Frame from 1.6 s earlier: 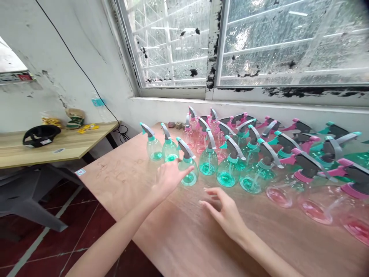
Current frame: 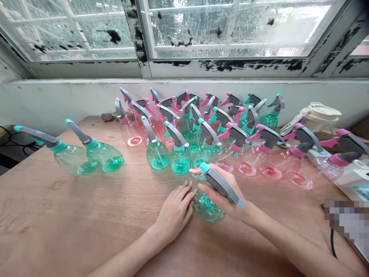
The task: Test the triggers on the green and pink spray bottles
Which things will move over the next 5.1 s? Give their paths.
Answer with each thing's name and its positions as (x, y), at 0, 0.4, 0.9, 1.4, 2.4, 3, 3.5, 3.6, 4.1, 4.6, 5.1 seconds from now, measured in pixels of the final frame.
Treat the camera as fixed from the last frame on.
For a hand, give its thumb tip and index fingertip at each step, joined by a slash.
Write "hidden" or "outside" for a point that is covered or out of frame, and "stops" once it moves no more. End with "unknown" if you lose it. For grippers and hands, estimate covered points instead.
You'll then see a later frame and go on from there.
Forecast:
green spray bottle: (210, 199) (210, 201) (211, 201) (212, 199) (212, 201) (211, 201) (211, 201) (211, 200) (211, 200) (214, 204) (214, 216)
left hand: (191, 202)/(198, 194) (191, 201)/(197, 193) (191, 202)/(198, 194) (191, 200)/(194, 191) (192, 200)/(194, 189) (192, 200)/(195, 190) (192, 200)/(194, 189) (192, 200)/(194, 190) (192, 200)/(194, 189) (192, 199)/(194, 190) (222, 242)/(209, 195)
right hand: (202, 187)/(195, 177) (204, 186)/(199, 177) (205, 187)/(201, 181) (207, 186)/(200, 177) (208, 183)/(205, 185) (207, 187)/(200, 174) (206, 184)/(204, 183) (206, 185)/(200, 177) (206, 185)/(202, 178) (205, 190)/(199, 177) (203, 213)/(198, 181)

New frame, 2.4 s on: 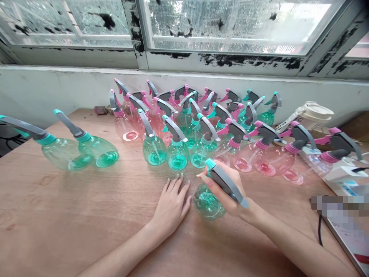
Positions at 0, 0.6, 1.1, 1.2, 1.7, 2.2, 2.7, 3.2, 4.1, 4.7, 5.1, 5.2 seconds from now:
green spray bottle: (210, 196) (210, 196) (210, 196) (210, 195) (210, 195) (213, 199) (212, 210) (133, 185) (123, 149) stops
green spray bottle: (153, 145) (153, 145) (153, 145) (153, 145) (153, 145) (153, 145) (153, 145) (153, 145) (153, 145) (152, 145) (149, 156) (147, 160)
left hand: (189, 196)/(191, 185) (189, 195)/(191, 186) (189, 195)/(191, 185) (189, 195)/(191, 186) (189, 195)/(191, 185) (189, 194)/(191, 186) (218, 236)/(206, 191) (141, 198)/(129, 183) (134, 161)/(111, 149) (159, 154)/(143, 147) (153, 165)/(138, 155) (151, 171)/(136, 160)
right hand: (206, 179)/(204, 180) (205, 182)/(199, 169) (205, 179)/(202, 178) (204, 180)/(199, 172) (205, 180)/(200, 173) (203, 185)/(198, 172) (202, 208)/(197, 176) (180, 224)/(178, 196) (176, 232)/(173, 205) (175, 231)/(173, 205) (178, 223)/(175, 208) (179, 218)/(177, 206)

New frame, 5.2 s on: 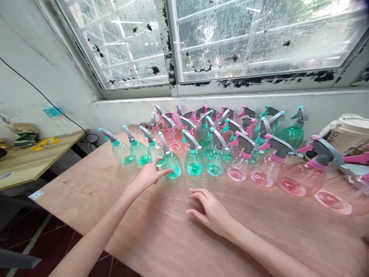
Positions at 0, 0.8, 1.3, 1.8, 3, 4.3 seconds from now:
green spray bottle: (171, 161) (215, 196) (217, 188) (218, 183) (219, 184) (215, 189)
left hand: (173, 168)/(163, 160) (219, 222)/(209, 194) (194, 187)/(194, 183) (201, 196)/(202, 190) stops
right hand: (191, 211)/(190, 200) (209, 182)/(209, 166) (215, 181)/(210, 165) (213, 177)/(214, 165) (217, 174)/(215, 169) (212, 181)/(212, 182)

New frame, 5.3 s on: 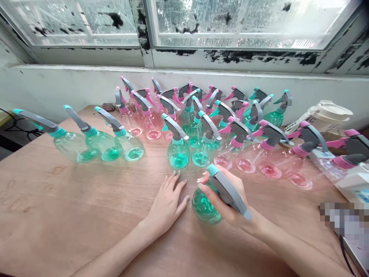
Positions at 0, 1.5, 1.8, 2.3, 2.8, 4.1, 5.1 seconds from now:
green spray bottle: (209, 200) (207, 203) (205, 201) (208, 203) (182, 223) (152, 143) (152, 143)
green spray bottle: (178, 149) (178, 149) (178, 149) (178, 149) (178, 149) (178, 149) (195, 198)
left hand: (187, 196)/(187, 183) (187, 197)/(189, 184) (188, 197)/(189, 184) (205, 227)/(198, 191) (188, 239)/(180, 203) (162, 162)/(145, 147) (197, 213)/(188, 193)
right hand: (204, 187)/(202, 183) (200, 191)/(199, 191) (200, 192)/(194, 174) (196, 197)/(195, 175) (170, 271)/(188, 194) (175, 234)/(171, 220) (186, 212)/(198, 165)

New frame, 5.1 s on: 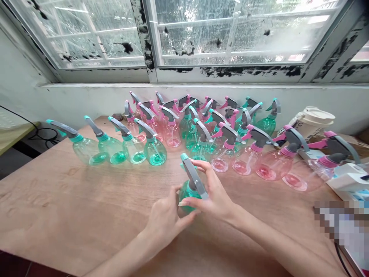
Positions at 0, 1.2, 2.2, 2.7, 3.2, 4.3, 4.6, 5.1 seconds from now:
green spray bottle: (190, 194) (210, 181) stops
left hand: (193, 210)/(186, 192) (190, 192)/(192, 178) stops
right hand: (180, 202)/(192, 163) (203, 172)/(202, 172) (202, 172)/(197, 163) (203, 170)/(199, 162) (203, 170)/(199, 155) (202, 170)/(198, 157) (203, 169)/(199, 163) (201, 169)/(198, 162)

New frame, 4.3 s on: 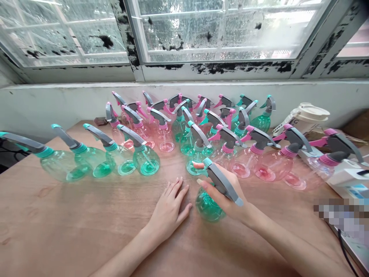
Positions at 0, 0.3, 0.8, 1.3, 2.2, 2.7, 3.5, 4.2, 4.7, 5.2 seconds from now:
green spray bottle: (212, 198) (211, 198) (212, 198) (212, 198) (212, 199) (211, 201) (211, 206) (169, 177) (166, 160) (165, 161)
left hand: (189, 204)/(190, 187) (189, 203)/(190, 187) (189, 202)/(190, 186) (190, 202)/(190, 187) (190, 203)/(190, 186) (190, 203)/(191, 188) (187, 208)/(188, 193) (147, 193)/(151, 190) (150, 197)/(155, 193) (153, 196)/(158, 195)
right hand: (202, 182)/(196, 168) (203, 182)/(198, 174) (202, 182)/(197, 174) (201, 183)/(196, 169) (203, 183)/(196, 168) (199, 187)/(195, 174) (206, 217)/(206, 193) (158, 182)/(168, 168) (155, 159)/(168, 144) (160, 170)/(174, 148)

